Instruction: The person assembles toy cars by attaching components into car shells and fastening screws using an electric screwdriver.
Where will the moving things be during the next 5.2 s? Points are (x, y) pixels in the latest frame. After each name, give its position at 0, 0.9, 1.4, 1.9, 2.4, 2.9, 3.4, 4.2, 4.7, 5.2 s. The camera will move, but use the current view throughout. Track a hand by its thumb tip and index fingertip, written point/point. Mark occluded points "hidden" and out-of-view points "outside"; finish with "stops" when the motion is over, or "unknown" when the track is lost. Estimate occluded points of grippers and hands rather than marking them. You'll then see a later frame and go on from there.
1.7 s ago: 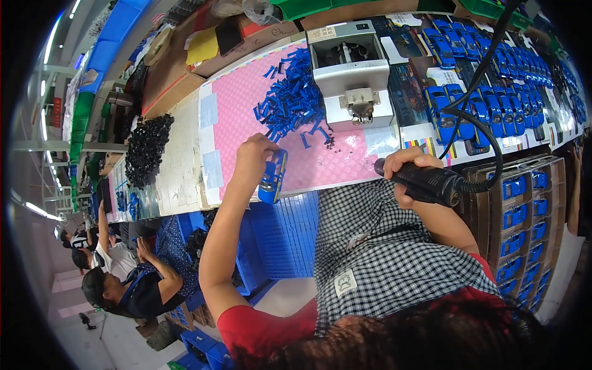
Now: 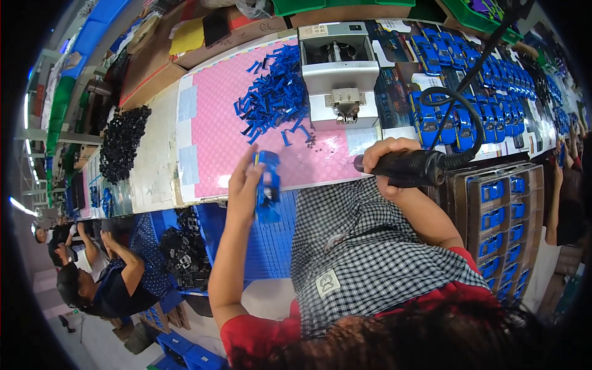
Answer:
blue toy car shell: (268, 187) (289, 177) (289, 180) (289, 180) (289, 180) (289, 180) (289, 180) (293, 177) (329, 217) (332, 213)
black electric screwdriver: (403, 168) (379, 142) (395, 149) (422, 195) (430, 209) (428, 213) (420, 218) (426, 212) (418, 202) (371, 183)
left hand: (262, 169)/(259, 151) (305, 173)/(303, 153) (320, 180)/(314, 165) (337, 192)/(336, 184) (338, 198)/(339, 191) (337, 201)/(339, 194) (337, 203)/(339, 196) (306, 177)/(292, 153) (315, 194)/(329, 194) (317, 191)/(333, 193)
right hand: (381, 199)/(390, 146) (368, 167)/(359, 125) (394, 184)/(387, 126) (436, 240)/(427, 167) (445, 260)/(439, 189) (449, 262)/(442, 195) (440, 266)/(436, 203) (432, 267)/(435, 198) (427, 254)/(429, 188) (376, 222)/(363, 160)

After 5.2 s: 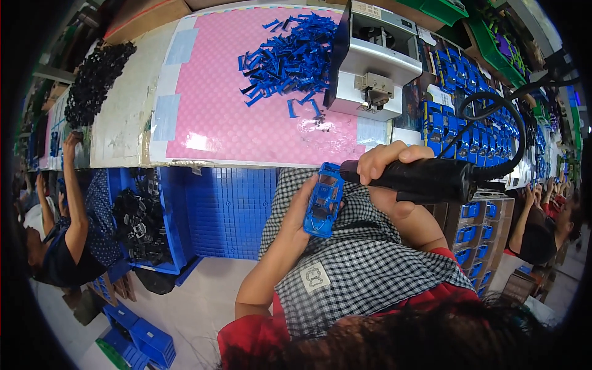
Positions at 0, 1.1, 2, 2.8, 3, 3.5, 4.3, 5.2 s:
blue toy car shell: (324, 200) (327, 202) (329, 202) (299, 149) (303, 187) (270, 152) (258, 147) (258, 147)
black electric screwdriver: (409, 178) (405, 174) (411, 175) (446, 194) (439, 196) (420, 184) (412, 166) (434, 210)
left hand: (313, 173)/(328, 179) (318, 175)/(331, 181) (320, 175)/(333, 182) (305, 151)/(304, 126) (301, 168)/(295, 148) (278, 149)/(271, 128) (319, 176)/(311, 157) (333, 190)/(338, 191)
right hand: (408, 218)/(402, 153) (406, 208)/(399, 152) (420, 218)/(411, 161) (455, 233)/(449, 182) (450, 244)/(448, 180) (432, 222)/(431, 164) (429, 210)/(425, 144) (454, 252)/(454, 189)

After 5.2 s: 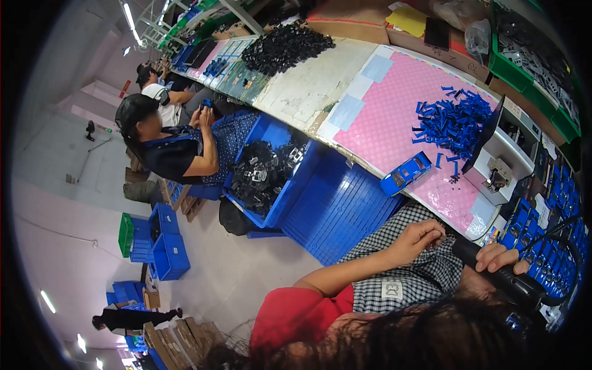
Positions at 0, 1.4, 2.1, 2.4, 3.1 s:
blue toy car shell: (405, 174) (416, 172) (417, 172) (415, 212) (425, 240)
black electric screwdriver: (498, 274) (504, 286) (503, 285) (512, 287) (495, 240)
left hand: (439, 233)/(441, 237) (422, 180)/(427, 160) (418, 177)/(428, 160) (423, 188)/(428, 186) (426, 217)/(437, 227)
right hand: (493, 315)/(517, 266) (479, 316)/(506, 278) (486, 314)/(507, 277) (492, 322)/(517, 279) (481, 269)/(501, 228)

